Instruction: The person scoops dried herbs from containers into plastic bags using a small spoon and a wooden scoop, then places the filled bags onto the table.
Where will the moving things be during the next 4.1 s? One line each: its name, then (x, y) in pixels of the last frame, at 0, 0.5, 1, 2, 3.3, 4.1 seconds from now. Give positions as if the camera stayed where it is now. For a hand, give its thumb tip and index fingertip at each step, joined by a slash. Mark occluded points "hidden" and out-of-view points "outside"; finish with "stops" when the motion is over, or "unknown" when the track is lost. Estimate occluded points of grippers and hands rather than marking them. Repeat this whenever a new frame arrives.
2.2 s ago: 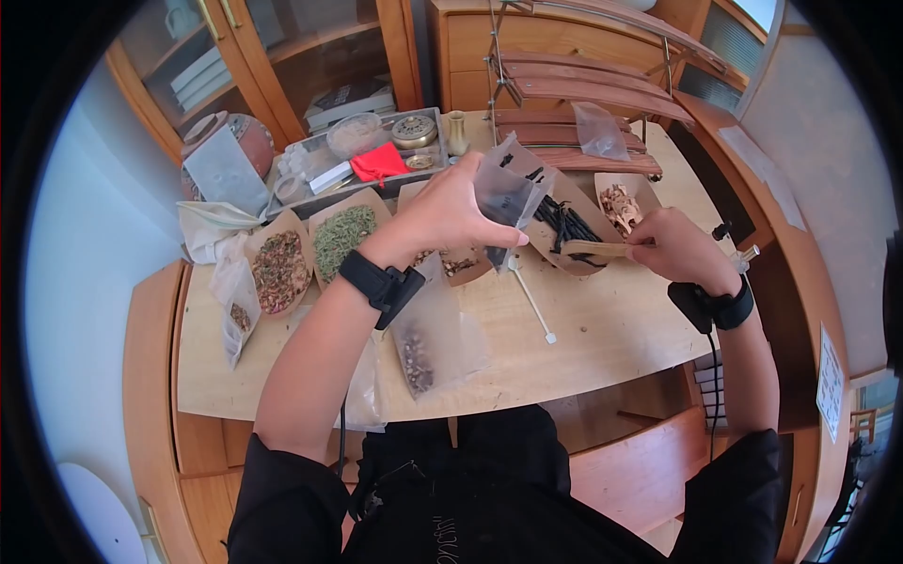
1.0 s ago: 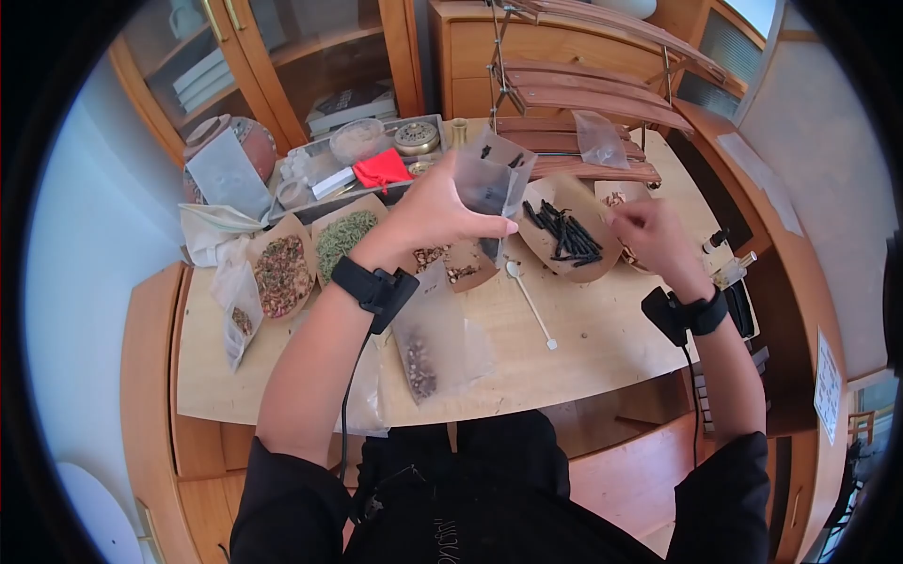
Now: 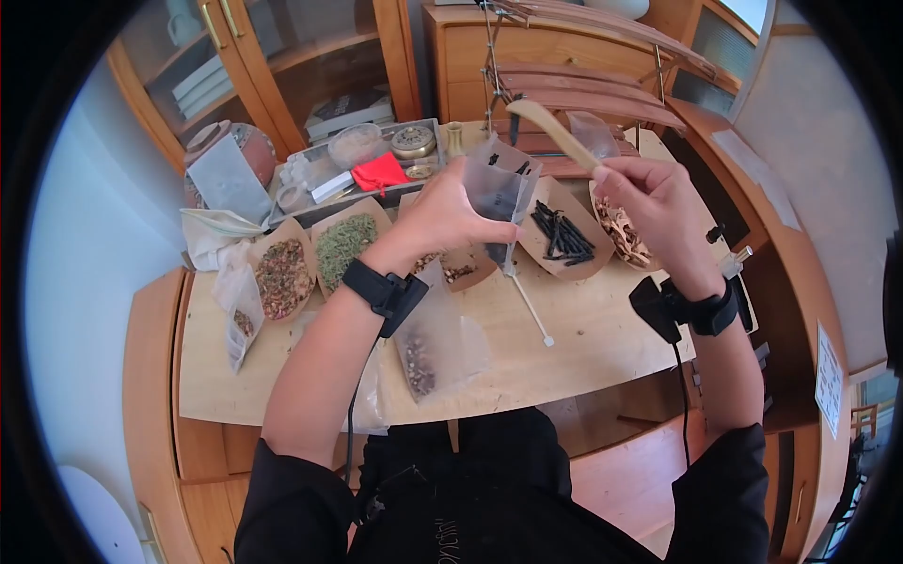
plastic bag of black herb sticks: (501, 195) (484, 191) (490, 198) (498, 200) (495, 201) (514, 239)
wooden tongs: (571, 145) (601, 248) (594, 252) (597, 181) (588, 187) (606, 233)
left hand: (516, 232)/(496, 173) (503, 229)/(483, 174) (507, 238)/(488, 175) (511, 240)/(488, 180) (507, 242)/(485, 181) (500, 239)/(465, 182)
right hand: (599, 173)/(594, 178) (623, 254)/(627, 255) (614, 262)/(618, 267) (617, 213)/(616, 224) (611, 214)/(607, 221) (627, 242)/(629, 240)

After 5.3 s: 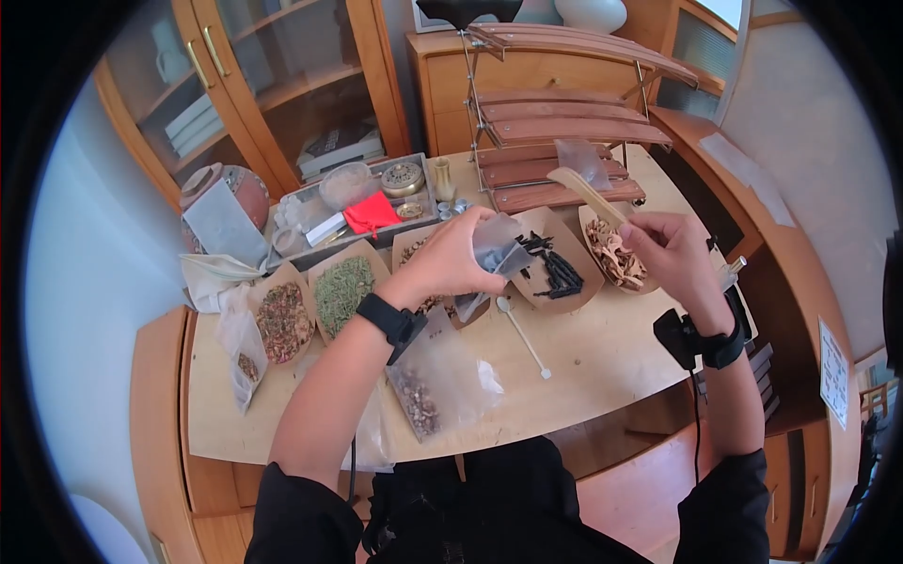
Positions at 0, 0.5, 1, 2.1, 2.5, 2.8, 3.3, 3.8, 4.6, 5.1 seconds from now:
plastic bag of black herb sticks: (494, 257) (507, 225) (446, 213) (575, 340) (551, 324) (532, 319) (530, 335) (531, 347) stops
wooden tongs: (602, 206) (582, 181) (565, 258) (553, 318) (575, 302) (570, 299) (565, 292) (598, 290) (645, 363) (645, 363)
left hand: (499, 285)/(488, 217) (524, 252)/(497, 183) (466, 235)/(428, 168) (598, 373)/(542, 311) (562, 361)/(527, 303) (548, 357)/(513, 301) (546, 365)/(511, 309) (594, 434)/(591, 380) (631, 408)/(628, 399) (640, 333)/(634, 324)
right hand: (625, 229)/(623, 236) (565, 208)/(569, 229) (571, 278)/(582, 276) (611, 345)/(580, 338) (573, 337)/(549, 323) (552, 335)/(525, 324) (594, 293)/(598, 285) (620, 320)/(630, 319) (655, 262)/(667, 264) (574, 168)/(564, 153)

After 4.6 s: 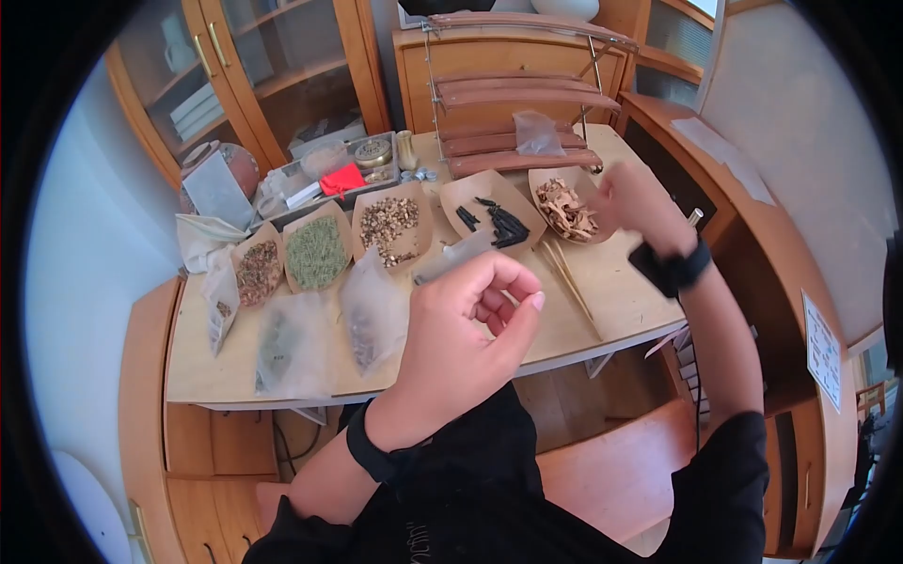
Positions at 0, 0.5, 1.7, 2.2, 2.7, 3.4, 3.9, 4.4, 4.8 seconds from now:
wooden tongs: (570, 282) (570, 282) (570, 282) (570, 282) (570, 282) (575, 269) (596, 224) (587, 227) (594, 213)
clear zip bag with red seal: (538, 134) (534, 131) (513, 184) (548, 218) (544, 176) (512, 161) (507, 145) (522, 146) (525, 148)
left hand: (532, 303)/(527, 292) (543, 235)/(538, 228) (437, 172)/(484, 179) (527, 196)/(462, 162) (573, 206)/(523, 151) (548, 174)/(513, 119) (551, 159)/(503, 105) (565, 165)/(514, 108) (551, 169)/(518, 112)
right hand: (590, 202)/(606, 206) (526, 135)/(519, 124) (561, 134)/(557, 153) (576, 171)/(583, 198) (575, 177)/(560, 184) (577, 297)/(598, 302) (609, 250)/(617, 235) (592, 249)/(604, 242) (594, 234)/(598, 241)

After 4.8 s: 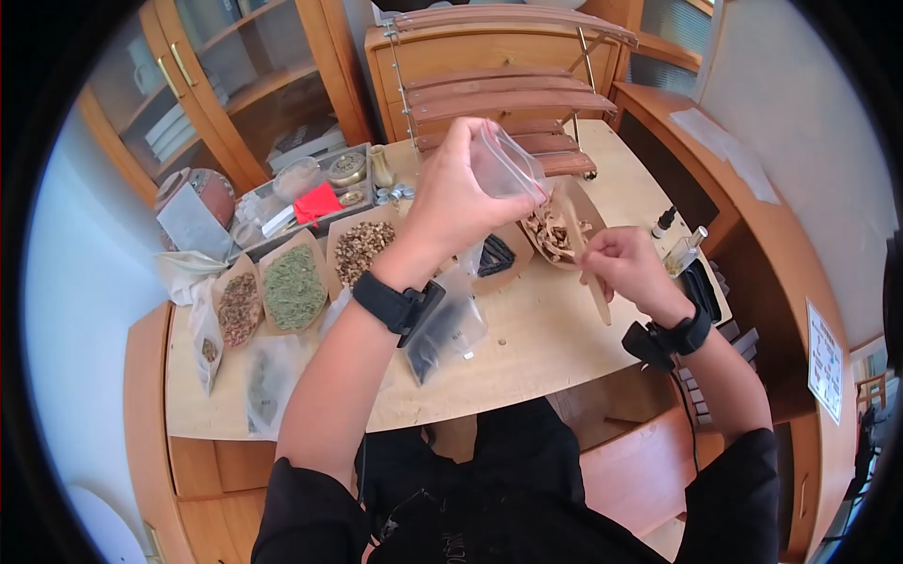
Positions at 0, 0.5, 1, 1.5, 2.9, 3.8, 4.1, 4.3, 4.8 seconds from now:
wooden tongs: (583, 255) (569, 232) (599, 251) (598, 260) (608, 223) (617, 270) (606, 266) (610, 263) (584, 224)
left hand: (533, 201)/(493, 132) (539, 208)/(506, 145) (527, 196)/(488, 145) (526, 201)/(496, 147) (540, 211)/(504, 159) stops
right hand: (585, 266)/(589, 274) (568, 245)/(580, 252) (595, 243)/(596, 258) (599, 257)/(596, 278) (611, 248)/(617, 256) (629, 274)/(630, 293) (618, 276)/(621, 292) (618, 274)/(624, 291) (596, 249)/(600, 257)

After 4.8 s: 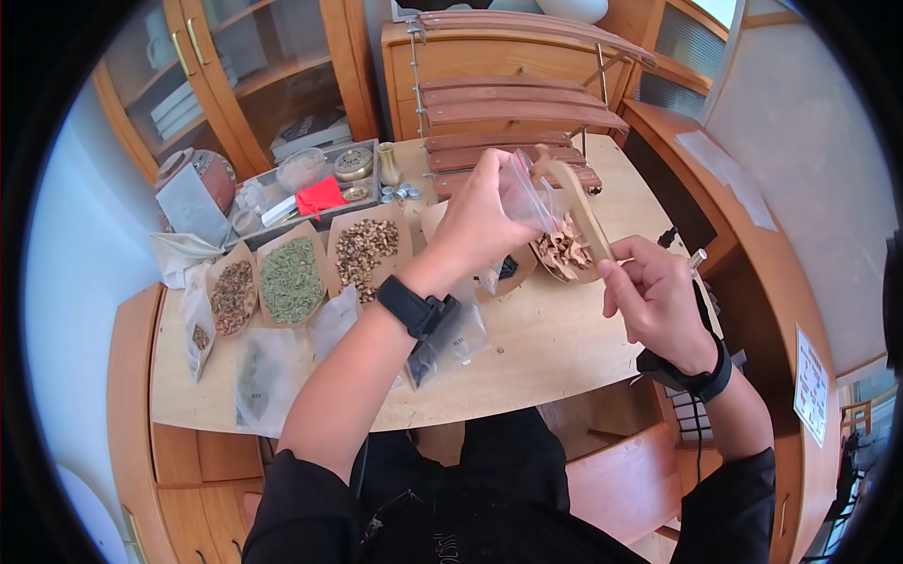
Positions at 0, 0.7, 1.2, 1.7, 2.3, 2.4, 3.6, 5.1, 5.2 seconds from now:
wooden tongs: (598, 243) (617, 302) (619, 286) (630, 252) (608, 262) (600, 261) (625, 237) (585, 252) (584, 250)
clear zip bag with red seal: (525, 200) (513, 194) (516, 201) (515, 201) (507, 193) (509, 191) (520, 202) (513, 195) (513, 194)
left hand: (553, 226)/(517, 170) (538, 215)/(505, 161) (539, 223)/(507, 169) (542, 229)/(514, 170) (530, 212)/(496, 159) (533, 213)/(496, 161) (544, 222)/(510, 164) (543, 214)/(498, 160) (540, 213)/(498, 160)
right hand: (605, 266)/(607, 274) (628, 302)/(625, 323) (630, 291)/(622, 308) (649, 269)/(652, 288) (618, 275)/(622, 289) (607, 277)/(614, 287) (633, 262)/(635, 278) (586, 256)/(586, 272) (588, 255)/(588, 272)

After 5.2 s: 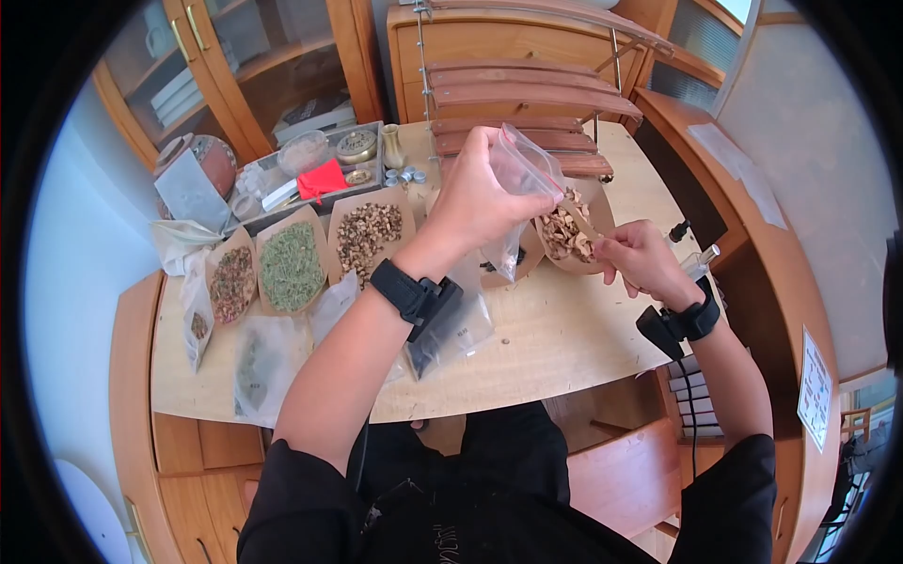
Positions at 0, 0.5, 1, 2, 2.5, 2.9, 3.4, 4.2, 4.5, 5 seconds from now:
wooden tongs: (595, 240) (609, 247) (617, 230) (614, 241) (617, 246) (611, 259) (631, 203) (626, 267) (612, 272) (635, 219)
clear zip bag with red seal: (523, 179) (524, 180) (526, 185) (525, 183) (529, 184) (532, 185) (536, 195) (528, 186) (527, 187) (532, 197)
left hand: (552, 200)/(508, 144) (554, 198)/(508, 143) (553, 204)/(508, 148) (555, 203)/(508, 146) (557, 206)/(512, 147) (559, 205)/(517, 148) (556, 214)/(519, 154) (552, 205)/(510, 150) (553, 206)/(509, 151) (559, 220)/(517, 158)
right hand: (599, 245)/(599, 263) (597, 228)/(594, 250) (613, 228)/(608, 248) (621, 247)/(627, 265) (617, 244)/(617, 264) (616, 266)/(624, 280) (640, 223)/(632, 238) (632, 269)/(636, 290) (621, 279)/(628, 297) (647, 235)/(636, 255)

